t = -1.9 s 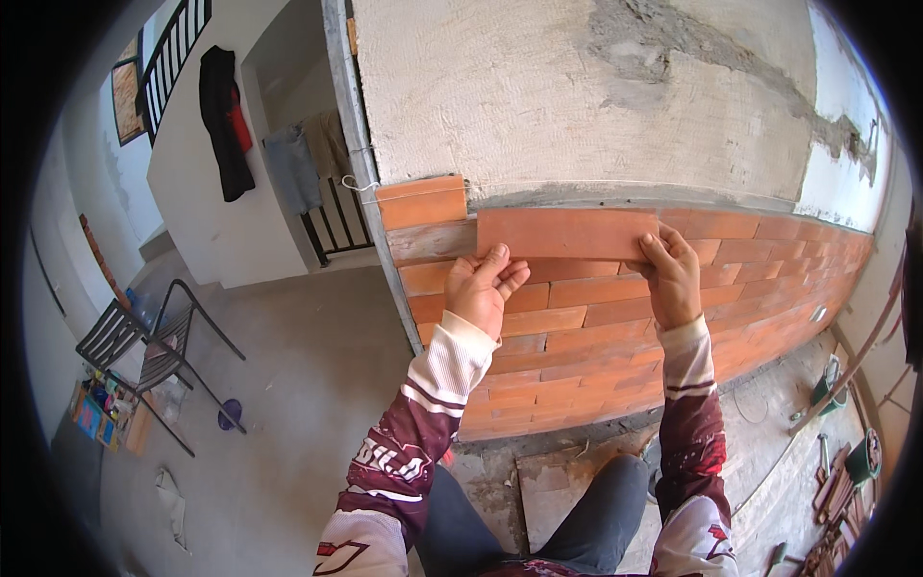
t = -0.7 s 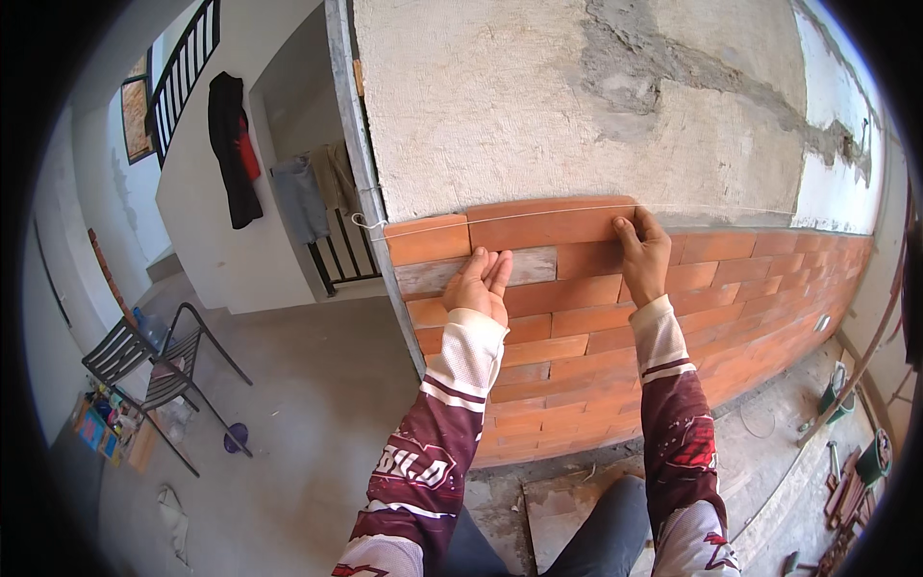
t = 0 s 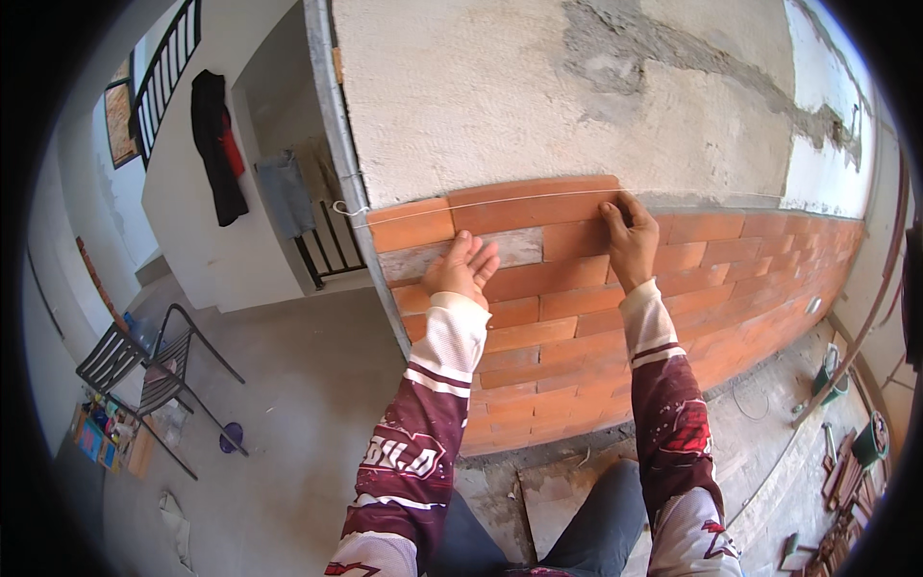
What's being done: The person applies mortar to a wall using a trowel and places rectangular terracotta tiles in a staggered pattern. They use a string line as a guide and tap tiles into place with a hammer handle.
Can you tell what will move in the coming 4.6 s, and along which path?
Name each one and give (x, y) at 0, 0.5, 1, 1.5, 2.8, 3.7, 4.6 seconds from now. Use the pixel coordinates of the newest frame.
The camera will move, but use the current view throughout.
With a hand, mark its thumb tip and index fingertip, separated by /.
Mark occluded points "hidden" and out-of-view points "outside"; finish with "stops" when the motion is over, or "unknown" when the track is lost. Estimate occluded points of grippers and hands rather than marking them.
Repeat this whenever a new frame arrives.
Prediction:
long terracotta tile: (534, 203) (524, 203) (526, 204) (531, 203) (533, 205) (596, 285) (637, 463)
left hand: (462, 234)/(464, 237) (457, 234)/(454, 236) (460, 233)/(459, 236) (465, 235)/(465, 240) (453, 473)/(455, 471) (454, 470)/(455, 469) (617, 473)/(622, 477)
right hand: (604, 206)/(612, 195) (604, 208)/(610, 196) (605, 207)/(610, 196) (608, 206)/(611, 197) (610, 204)/(610, 196) (678, 299)/(671, 291) (632, 506)/(644, 487)

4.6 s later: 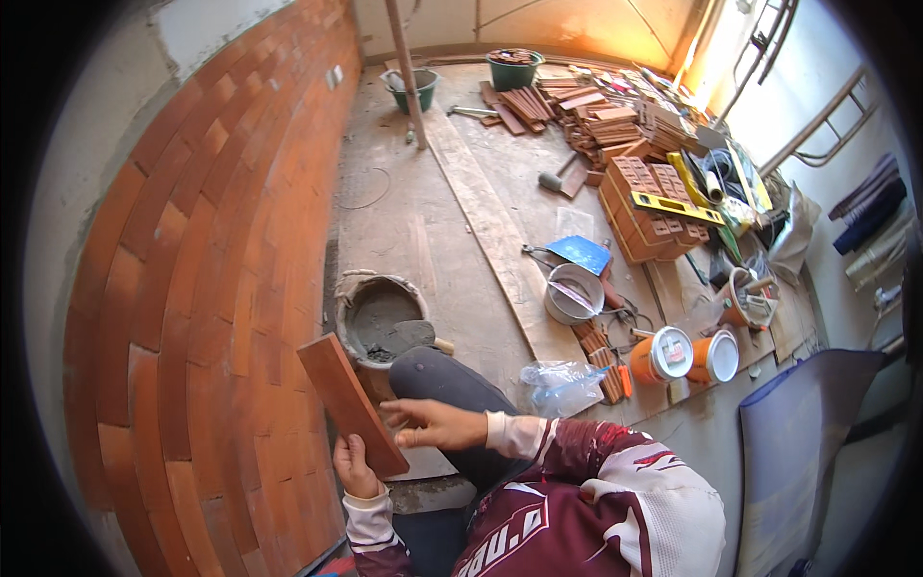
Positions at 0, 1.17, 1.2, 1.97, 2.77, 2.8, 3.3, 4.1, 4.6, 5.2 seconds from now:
long terracotta tile: (350, 404) (299, 358) (296, 366) (370, 187) (439, 155) (445, 148) (446, 142) (411, 191) (380, 295) (467, 330)
stack of terracotta tiles: hidden hidden hidden (547, 64) (531, 59) (531, 61) (527, 69) (543, 41) (575, 51) (657, 214)
left hand: (356, 434)/(364, 423) (347, 305)/(313, 308) (343, 317)/(308, 322) (401, 148)/(381, 164) (461, 123)/(449, 136) (467, 115)/(458, 130) (477, 110)/(460, 127) (445, 136)/(419, 155) (401, 242)/(376, 264) (490, 302)/(448, 318)
right hand: (398, 437)/(382, 401) (642, 438)/(650, 436) (646, 447)/(654, 447) (580, 179)/(589, 188) (514, 100)/(522, 97) (514, 101)/(523, 99) (527, 102)/(533, 101) (580, 78)/(584, 85) (647, 102)/(644, 112) (723, 274)/(721, 276)

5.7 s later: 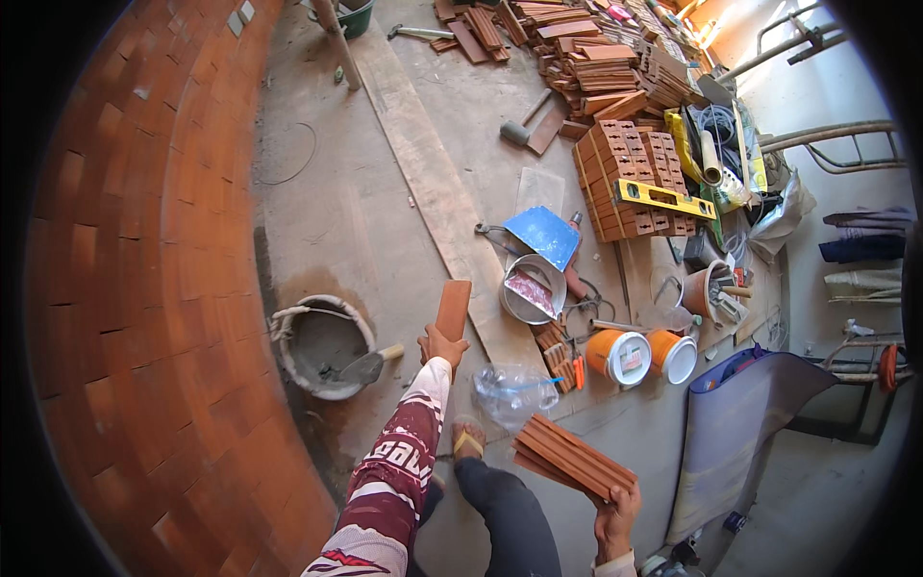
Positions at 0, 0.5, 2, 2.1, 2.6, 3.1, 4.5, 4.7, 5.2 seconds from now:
long terracotta tile: (451, 317) (470, 280) (475, 294) (475, 294) (475, 294) (475, 294) hidden hidden hidden
stack of terracotta tiles: (574, 459) (579, 410) (460, 475) (476, 424) (459, 311) (466, 306) hidden hidden hidden
long terracotta tile: hidden hidden hidden hidden hidden hidden (306, 454) (341, 541) outside
left hand: (467, 341)/(434, 328) (485, 304)/(457, 284) outside outside (447, 573)/(430, 569) (394, 535)/(378, 539) (334, 527)/(318, 520) (324, 550)/(314, 533) outside
right hand: (617, 487)/(624, 468) (613, 452)/(623, 435) (486, 453)/(493, 425) (489, 412)/(505, 384) (477, 313)/(503, 289) (471, 305)/(501, 281) (331, 464)/(310, 442) (342, 558)/(343, 543) (270, 566)/(243, 550)

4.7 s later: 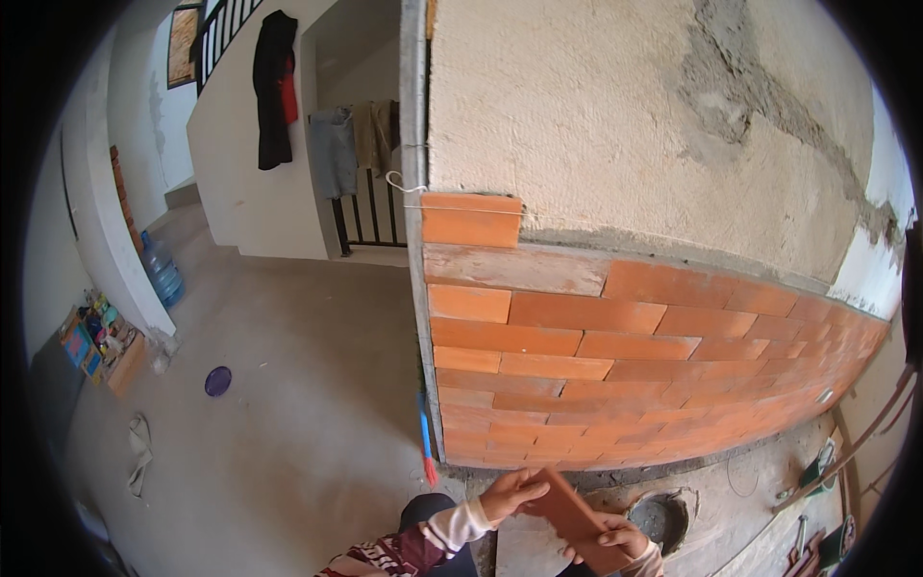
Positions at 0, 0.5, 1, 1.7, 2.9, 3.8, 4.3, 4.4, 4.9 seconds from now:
long terracotta tile: (575, 521) (569, 430) (624, 272) (612, 232) (603, 228) stops
white string line: (490, 211) (490, 211) (490, 211) (490, 211) (490, 211) (550, 217) (547, 214) (541, 214) (539, 212)
left hand: (540, 484)/(547, 478) (506, 413)/(518, 407) (546, 272)/(545, 269) (528, 244)/(532, 242) (515, 252)/(513, 249) (530, 193)/(520, 188) stops
right hand: (610, 531)/(577, 523) (632, 446)/(634, 417) (697, 293)/(688, 271) (675, 259)/(691, 236) (677, 254)/(688, 242) (687, 244)/(685, 243) stops

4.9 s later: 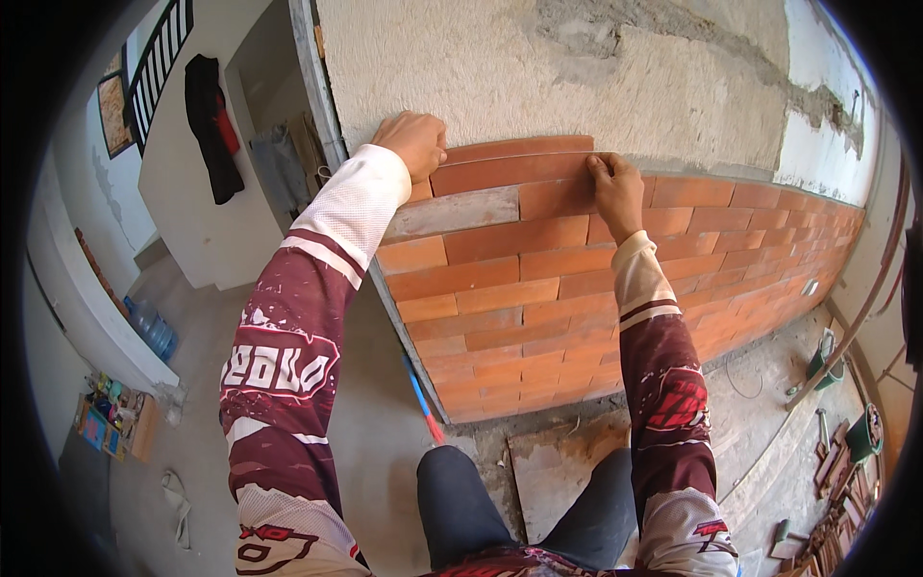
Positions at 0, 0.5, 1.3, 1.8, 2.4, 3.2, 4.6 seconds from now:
long terracotta tile: (512, 163) (512, 163) (514, 163) (547, 187) (536, 451) (539, 482) (542, 483)
short terracotta half tile: (418, 190) (418, 190) (418, 190) (418, 190) (418, 190) (418, 190) (393, 169)
white string line: (446, 164) (446, 164) (448, 161) (412, 174) (392, 177) (397, 182) (396, 175)
left hand: (439, 154)/(432, 149) (438, 152)/(432, 147) (440, 151)/(433, 146) (358, 157)/(366, 145) (365, 213)/(361, 175) (371, 198)/(360, 175) (362, 192)/(359, 170)
right hand: (594, 157)/(595, 160) (595, 157)/(595, 160) (590, 156)/(592, 158) (627, 196)/(621, 197) (561, 426)/(567, 425) (559, 453)/(571, 450) (435, 143)/(444, 139)

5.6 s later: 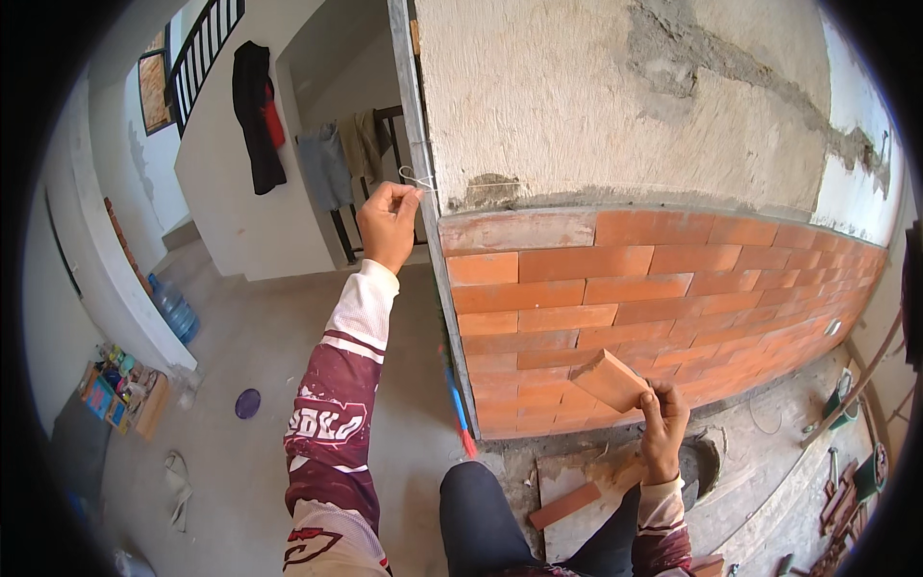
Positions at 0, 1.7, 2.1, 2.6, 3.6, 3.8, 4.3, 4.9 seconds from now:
short terracotta half tile: (611, 381) (628, 450) (615, 448) (662, 462) (669, 465) (665, 464) (669, 478) (670, 466)
wooden-handled trowel: hidden (696, 494) (696, 494) (673, 501) (711, 476) (714, 473) (721, 471) (731, 471)
left hand: (418, 192)/(413, 194) (595, 434)/(601, 432) (596, 446)/(599, 443) (648, 465)/(650, 463) (666, 480)/(664, 481) (663, 480)/(660, 483) (662, 490)/(660, 494) (663, 473)/(666, 474)
right hand: (648, 392)/(647, 387) (642, 472)/(653, 461) (670, 536)/(684, 527) (642, 527)/(653, 524) (665, 551)/(672, 545) (665, 546)/(673, 542) (675, 517)/(676, 524) (679, 539)/(679, 534)

